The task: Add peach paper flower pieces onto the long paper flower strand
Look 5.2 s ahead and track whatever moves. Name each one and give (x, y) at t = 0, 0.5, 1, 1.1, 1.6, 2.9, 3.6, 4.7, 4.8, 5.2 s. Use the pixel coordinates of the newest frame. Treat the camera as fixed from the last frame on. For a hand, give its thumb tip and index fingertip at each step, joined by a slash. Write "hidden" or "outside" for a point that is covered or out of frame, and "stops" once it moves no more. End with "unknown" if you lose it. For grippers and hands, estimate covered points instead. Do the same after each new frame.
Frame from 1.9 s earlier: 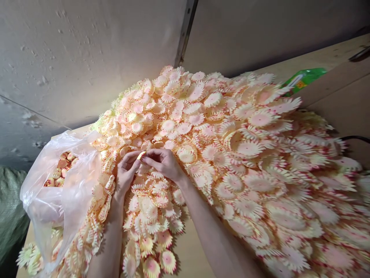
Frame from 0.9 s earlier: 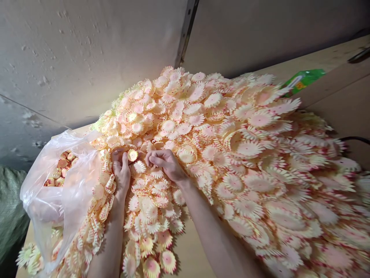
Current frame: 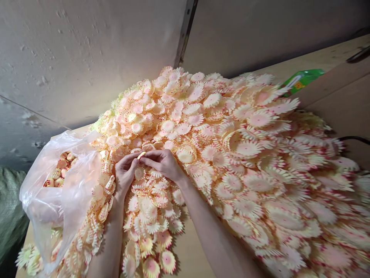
peach paper flower piece: (142, 155) (141, 158) (140, 159) (140, 159) (141, 173) hidden hidden hidden hidden hidden
peach paper flower piece: hidden hidden hidden hidden (136, 155) (143, 154) (144, 154) (137, 169) hidden hidden
peach paper flower piece: hidden hidden hidden hidden hidden hidden hidden (134, 156) (137, 157) (143, 155)
left hand: (139, 159)/(141, 154) (139, 158)/(135, 152) (130, 157)/(135, 155) (130, 156)/(134, 153) (137, 156)/(130, 151) (142, 164)/(141, 154) (141, 164)/(141, 155) (127, 153)/(129, 153) (130, 154)/(131, 155) (139, 160)/(141, 155)
right hand: (141, 161)/(138, 159) (142, 162)/(143, 163) (144, 165)/(150, 166) (144, 165)/(149, 166) (145, 162)/(150, 170) (140, 164)/(139, 160) (142, 162)/(140, 160) (149, 173)/(159, 177) (147, 166)/(154, 172) (142, 162)/(139, 158)

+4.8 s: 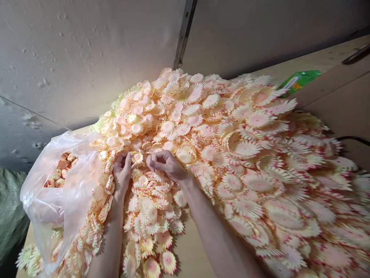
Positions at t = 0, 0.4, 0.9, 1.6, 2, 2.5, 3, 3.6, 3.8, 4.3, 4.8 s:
left hand: (130, 155)/(131, 155) (139, 161)/(141, 156) stops
right hand: (147, 166)/(154, 173) (142, 162)/(139, 158) (142, 163)/(139, 158) (142, 163)/(140, 159) (142, 162)/(140, 159) (141, 164)/(140, 161) (141, 164)/(140, 162) (142, 164)/(140, 162) (143, 163)/(140, 160) (142, 162)/(139, 160) (143, 159)/(140, 162)

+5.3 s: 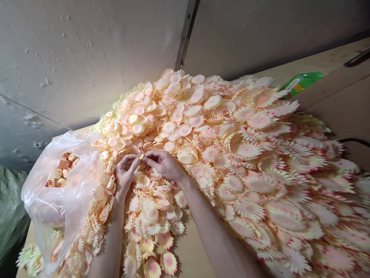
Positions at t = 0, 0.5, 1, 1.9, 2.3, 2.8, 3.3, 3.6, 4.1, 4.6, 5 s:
peach paper flower piece: (142, 157) (141, 158) (140, 158) (139, 162) (142, 170) hidden hidden hidden hidden hidden hidden
peach paper flower piece: hidden hidden hidden hidden hidden (141, 167) (145, 155) (144, 156) (143, 157) (141, 165) hidden
left hand: (139, 159)/(139, 159) (138, 159)/(139, 161) (136, 157)/(136, 158) (133, 155)/(134, 158) (131, 154)/(131, 155) (133, 155)/(134, 158) (142, 162)/(142, 156) (142, 162)/(141, 156) (142, 160)/(141, 156) (131, 154)/(131, 154) (131, 154)/(130, 154)
right hand: (143, 161)/(140, 162) (143, 161)/(139, 161) (143, 161)/(142, 164) (143, 170)/(146, 171) (147, 177)/(153, 178) (146, 165)/(144, 167) (144, 159)/(144, 162) (143, 161)/(142, 161) (145, 162)/(146, 164) (146, 171)/(149, 172) (144, 166)/(150, 169)

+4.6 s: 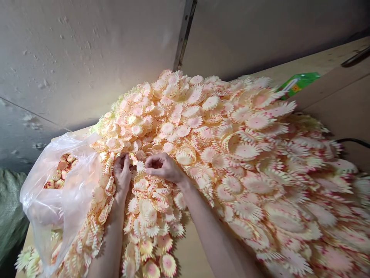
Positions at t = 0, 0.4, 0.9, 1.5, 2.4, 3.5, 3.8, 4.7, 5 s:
peach paper flower piece: hidden hidden hidden (136, 153) (142, 158) (138, 165) (138, 166) hidden hidden
left hand: (130, 155)/(130, 155) (129, 155)/(129, 155) (131, 157)/(127, 160) (135, 157)/(129, 151) (138, 163)/(142, 156) (129, 156)/(132, 160) (130, 156)/(133, 159) (138, 159)/(137, 163) (136, 158)/(134, 159)
right hand: (145, 172)/(147, 173) (142, 167)/(148, 170) (141, 174)/(147, 178) (154, 153)/(152, 157) (142, 165)/(140, 162) (146, 175)/(151, 175) (147, 178)/(152, 177) (139, 164)/(147, 170) (140, 165)/(143, 166)

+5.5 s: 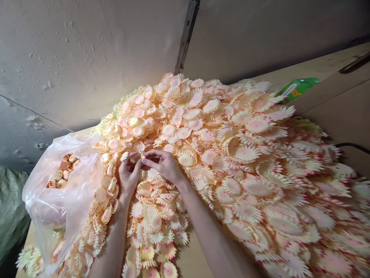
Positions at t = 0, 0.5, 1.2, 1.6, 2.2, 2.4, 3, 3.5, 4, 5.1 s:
left hand: (142, 160)/(138, 155) (138, 162)/(142, 159) (143, 162)/(142, 159) (144, 163)/(143, 163) (143, 162)/(141, 159) (144, 163)/(142, 160) (141, 160)/(140, 162) (145, 164)/(145, 163) (134, 157)/(134, 160) (138, 157)/(136, 160)
right hand: (142, 163)/(143, 158) (144, 164)/(150, 155) (145, 163)/(151, 156) (146, 162)/(152, 156) (144, 162)/(149, 156) (145, 163)/(152, 157) (145, 164)/(153, 158) (145, 164)/(153, 158) (143, 167)/(150, 161) (141, 165)/(142, 165)

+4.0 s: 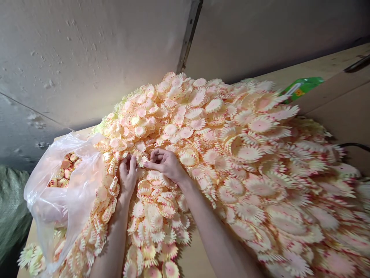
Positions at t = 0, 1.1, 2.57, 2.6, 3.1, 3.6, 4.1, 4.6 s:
left hand: (135, 156)/(135, 159) (139, 156)/(137, 160) (137, 156)/(131, 156) (138, 157)/(131, 155) (141, 160)/(140, 156) (141, 160)/(141, 157) (144, 161)/(143, 157) (141, 159)/(136, 155)
right hand: (144, 166)/(151, 160) (142, 164)/(144, 165) (143, 174)/(148, 170) (143, 171)/(148, 169) (143, 164)/(142, 162) (144, 165)/(143, 162) (145, 161)/(143, 161) (145, 159)/(145, 160)

